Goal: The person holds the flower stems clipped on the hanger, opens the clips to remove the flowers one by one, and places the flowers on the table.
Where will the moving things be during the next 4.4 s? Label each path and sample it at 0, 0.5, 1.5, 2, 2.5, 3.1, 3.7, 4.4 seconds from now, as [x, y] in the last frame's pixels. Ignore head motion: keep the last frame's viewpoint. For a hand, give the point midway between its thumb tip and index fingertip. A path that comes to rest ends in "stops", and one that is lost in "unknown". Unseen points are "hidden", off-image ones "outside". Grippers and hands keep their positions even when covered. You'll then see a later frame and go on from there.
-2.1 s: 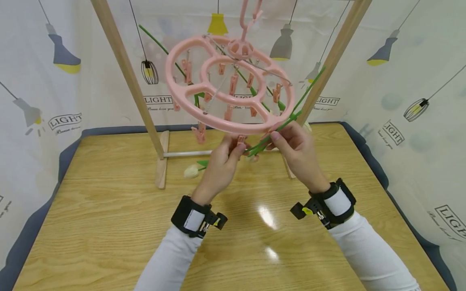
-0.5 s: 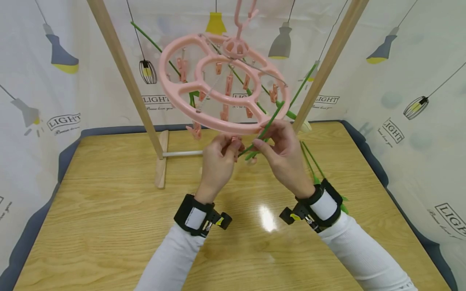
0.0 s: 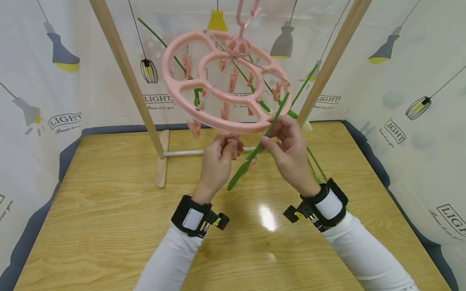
white tulip: [257, 150] [276, 146] [320, 136] [335, 137] [356, 140] [364, 157] [352, 170] [338, 176]
left hand: [240, 139] [239, 136] [236, 136] [233, 135] stops
right hand: [264, 130] [282, 121] [322, 106] [338, 105] [356, 106] [357, 123] [337, 139] [324, 152]

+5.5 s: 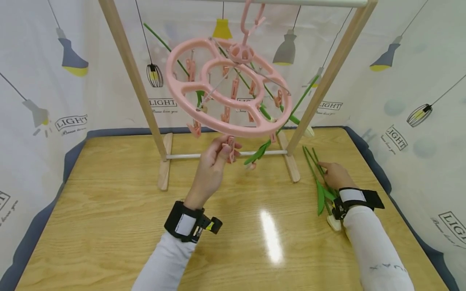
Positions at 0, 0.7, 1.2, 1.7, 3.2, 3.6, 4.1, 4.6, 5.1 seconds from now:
pink round clip hanger: [229, 86] [230, 86] [230, 87] [230, 86] [217, 88] stops
white tulip: [331, 188] [360, 207] stops
pink tulip: [280, 129] [280, 129] [280, 129] [281, 130] [274, 136] [274, 139] [270, 144] stops
left hand: [235, 140] [238, 140] [240, 142] [238, 140] [254, 148] [254, 149] [255, 147] [253, 142] [256, 149]
right hand: [318, 167] [319, 162] [293, 138] [275, 124] [255, 146] [265, 145] [263, 145] [283, 127] [291, 120]

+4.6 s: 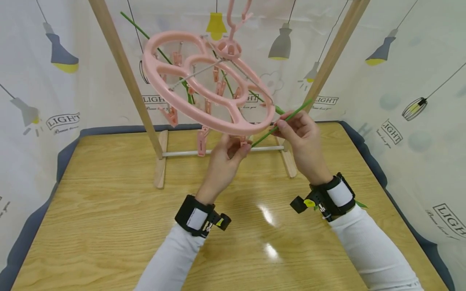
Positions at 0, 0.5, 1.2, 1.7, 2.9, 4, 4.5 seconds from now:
pink tulip: [262, 138] [261, 141] [259, 140] [258, 140] [267, 140] [306, 130] [323, 126]
right hand: [278, 123] [286, 116] [282, 120] [275, 124] [281, 121] [320, 106] [338, 99]

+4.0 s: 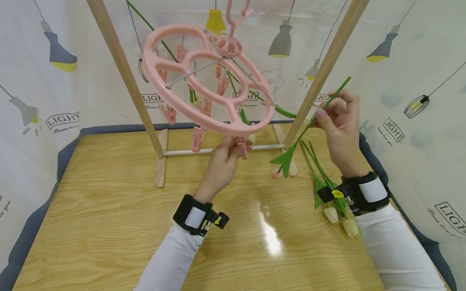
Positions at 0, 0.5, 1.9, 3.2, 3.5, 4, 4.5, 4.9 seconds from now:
pink tulip: [307, 129] [324, 124] [379, 145] [351, 165] [348, 164] [347, 164] [343, 167] [343, 169]
right hand: [320, 104] [339, 97] [375, 108] [334, 137] [331, 143] [336, 144] [327, 152] [330, 152]

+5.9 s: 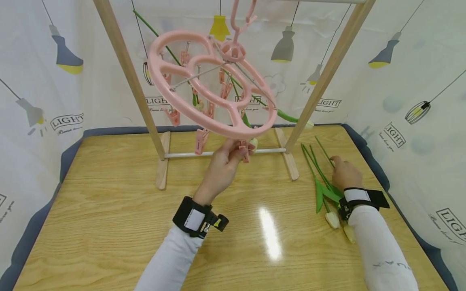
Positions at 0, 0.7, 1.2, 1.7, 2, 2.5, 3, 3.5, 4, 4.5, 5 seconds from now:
pink round clip hanger: [213, 84] [213, 85] [227, 85] [247, 91] [247, 91] [247, 91] [243, 89] [246, 90] [245, 90] [255, 91] [250, 94]
left hand: [249, 142] [251, 142] [252, 143] [239, 144] [221, 143] [192, 133] [189, 119] [192, 116] [200, 118] [206, 131] [200, 125]
right hand: [328, 163] [323, 166] [325, 162] [311, 151] [305, 146] [297, 133] [289, 129] [285, 129] [284, 127] [281, 130] [268, 150]

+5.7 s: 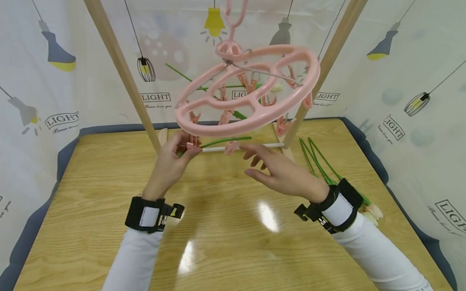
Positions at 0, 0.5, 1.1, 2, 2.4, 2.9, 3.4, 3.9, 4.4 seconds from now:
pink round clip hanger: [248, 89] [251, 88] [253, 84] [257, 84] [257, 84] [257, 83] [257, 85] [256, 85] [252, 86]
pink tulip: [205, 146] [205, 146] [244, 146] [250, 147] [250, 147] [250, 146] [248, 147] [249, 147] [260, 151]
left hand: [202, 144] [220, 151] [238, 147] [241, 143] [243, 146] [244, 148] [240, 147] [237, 144] [230, 147]
right hand: [242, 158] [248, 141] [268, 124] [282, 129] [271, 125] [264, 131] [259, 135] [259, 132] [272, 132]

